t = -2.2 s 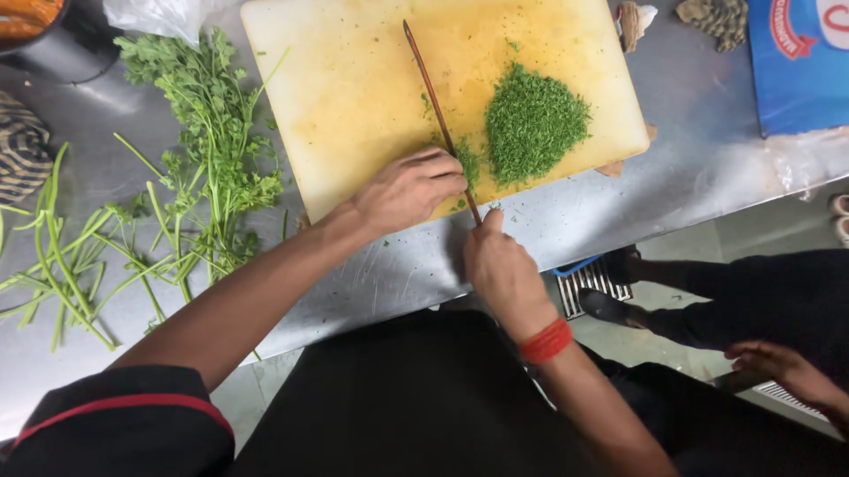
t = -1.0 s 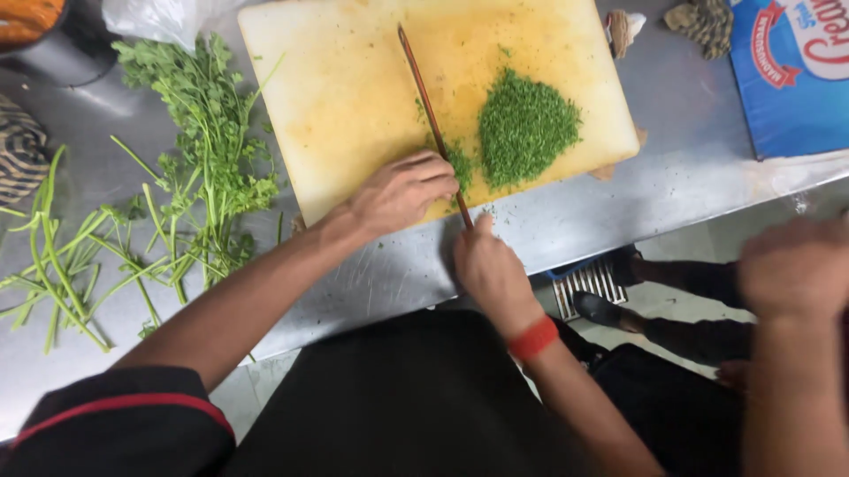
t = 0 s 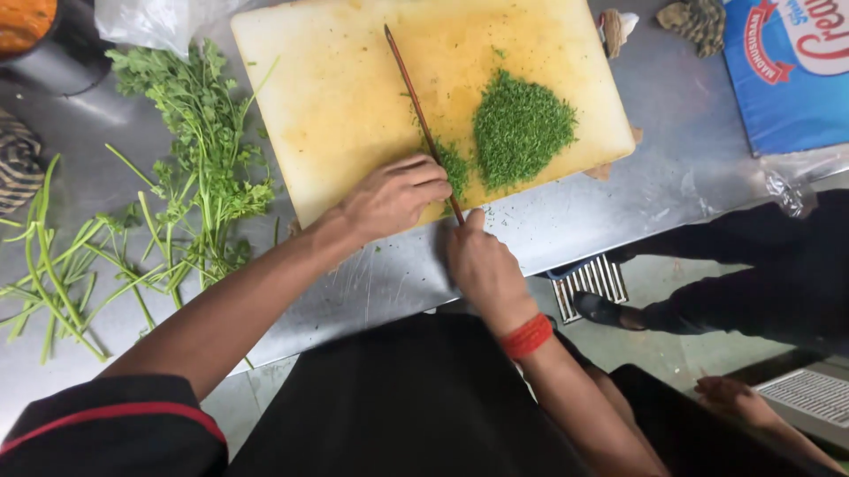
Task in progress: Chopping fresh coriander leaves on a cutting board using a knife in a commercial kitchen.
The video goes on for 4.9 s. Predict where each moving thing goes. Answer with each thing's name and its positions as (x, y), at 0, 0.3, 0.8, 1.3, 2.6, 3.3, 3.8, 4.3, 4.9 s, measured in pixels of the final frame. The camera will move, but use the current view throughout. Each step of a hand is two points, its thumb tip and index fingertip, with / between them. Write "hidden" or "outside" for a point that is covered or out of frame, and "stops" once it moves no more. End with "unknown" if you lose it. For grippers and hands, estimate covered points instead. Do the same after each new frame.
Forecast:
long knife with red blade and wooden handle: (428, 138) (429, 141) (431, 142) (429, 143) (428, 142) (430, 155) (428, 148) (464, 139) (446, 163)
small bunch of coriander: (444, 174) (445, 176) (445, 174) (444, 171) (444, 172) (440, 176) (440, 173) (431, 176) (437, 192)
right hand: (458, 232)/(476, 232) (452, 235)/(473, 233) (457, 236)/(476, 237) (460, 238)/(477, 239) (457, 239)/(474, 240) (459, 249)/(477, 250) (455, 244)/(475, 243) (480, 230)/(496, 229) (471, 258)/(492, 257)

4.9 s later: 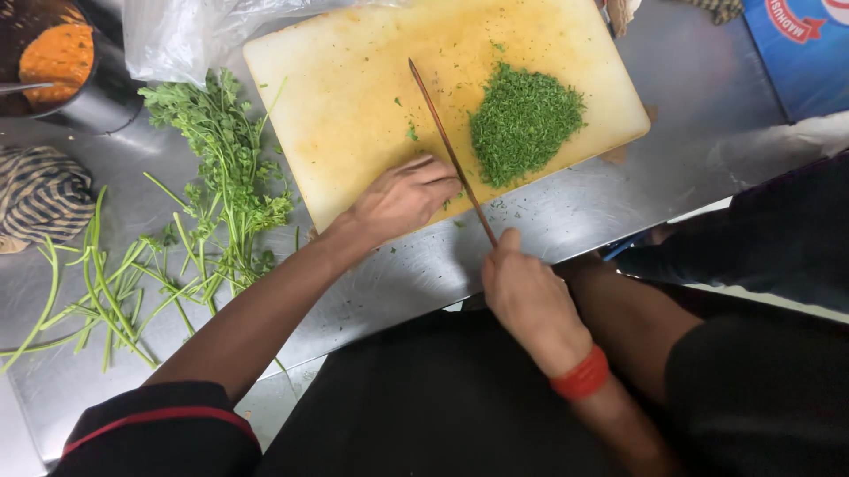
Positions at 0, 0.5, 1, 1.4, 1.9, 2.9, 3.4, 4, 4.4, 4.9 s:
long knife with red blade and wooden handle: (455, 163) (449, 152) (439, 139) (447, 158) (446, 159) (433, 153) (440, 155) (444, 157) (435, 153) (446, 164)
small bunch of coriander: (448, 193) (454, 191) (457, 181) (456, 180) (454, 180) (448, 186) (451, 183) (452, 180) stops
right hand: (486, 258)/(509, 255) (485, 244)/(502, 244) (471, 231)/(485, 234) (481, 252)/(496, 251) (482, 254)/(501, 253) (470, 246)/(487, 248) (477, 237)/(494, 233) (491, 241)/(502, 229) (476, 241)/(497, 221) (480, 244)/(501, 240)

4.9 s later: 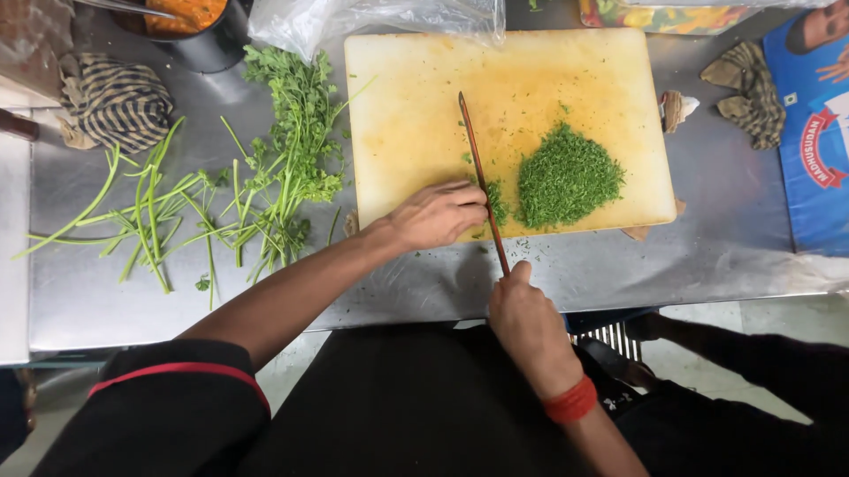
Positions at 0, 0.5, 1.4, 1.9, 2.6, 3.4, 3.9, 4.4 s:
long knife with red blade and wooden handle: (486, 195) (475, 182) (472, 177) (470, 171) (474, 181) (512, 139) (515, 132) (508, 132)
small bunch of coriander: (487, 205) (483, 207) (483, 205) (483, 204) (483, 204) (476, 200) (477, 191) (474, 192)
left hand: (476, 224)/(480, 222) (471, 225)/(476, 222) (473, 223)/(479, 219) (472, 222)/(476, 216) (466, 222)/(476, 218) (460, 218)/(476, 188) (464, 214)/(473, 192) (462, 211)/(474, 188)
right hand: (497, 279)/(516, 280) (489, 273)/(507, 276) (487, 268)/(505, 266) (490, 264)/(506, 263) (488, 264)/(505, 267) (458, 207)/(490, 202) (471, 204)/(493, 197) (458, 198)/(489, 194)

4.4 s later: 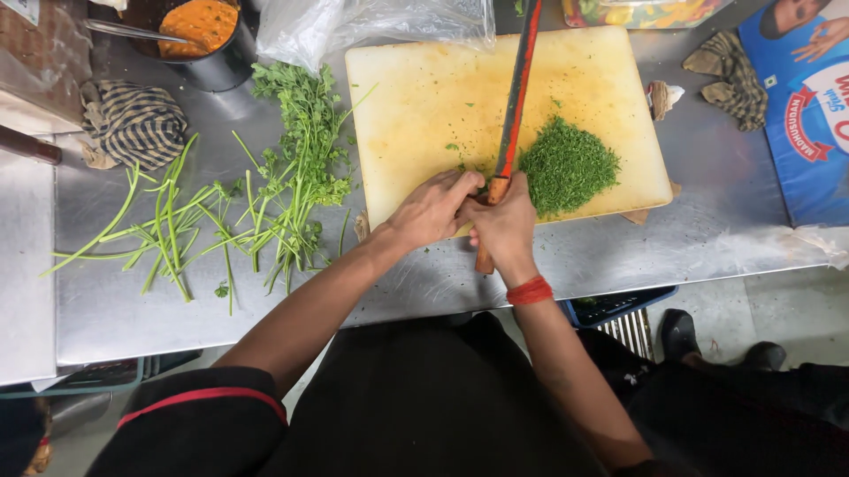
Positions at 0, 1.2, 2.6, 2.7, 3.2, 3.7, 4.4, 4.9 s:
long knife with red blade and wooden handle: (509, 127) (522, 127) (509, 184) (512, 181) (487, 176) (485, 169) (490, 191) (482, 172)
small bunch of coriander: (478, 188) (482, 190) (460, 195) (484, 213) (493, 212) stops
left hand: (466, 207)/(477, 184) (469, 207)/(471, 207) (468, 205)/(469, 203) (489, 217)/(488, 215) (478, 218)/(479, 220) (485, 223)/(490, 218) (478, 226)/(490, 221) (485, 228)/(490, 220)
right hand: (462, 194)/(492, 189) (485, 203)/(503, 185) (506, 244)/(512, 257) (508, 245)/(517, 258) (498, 260)/(517, 258) (494, 258)/(514, 258) (501, 266)/(523, 258) (497, 251)/(515, 253)

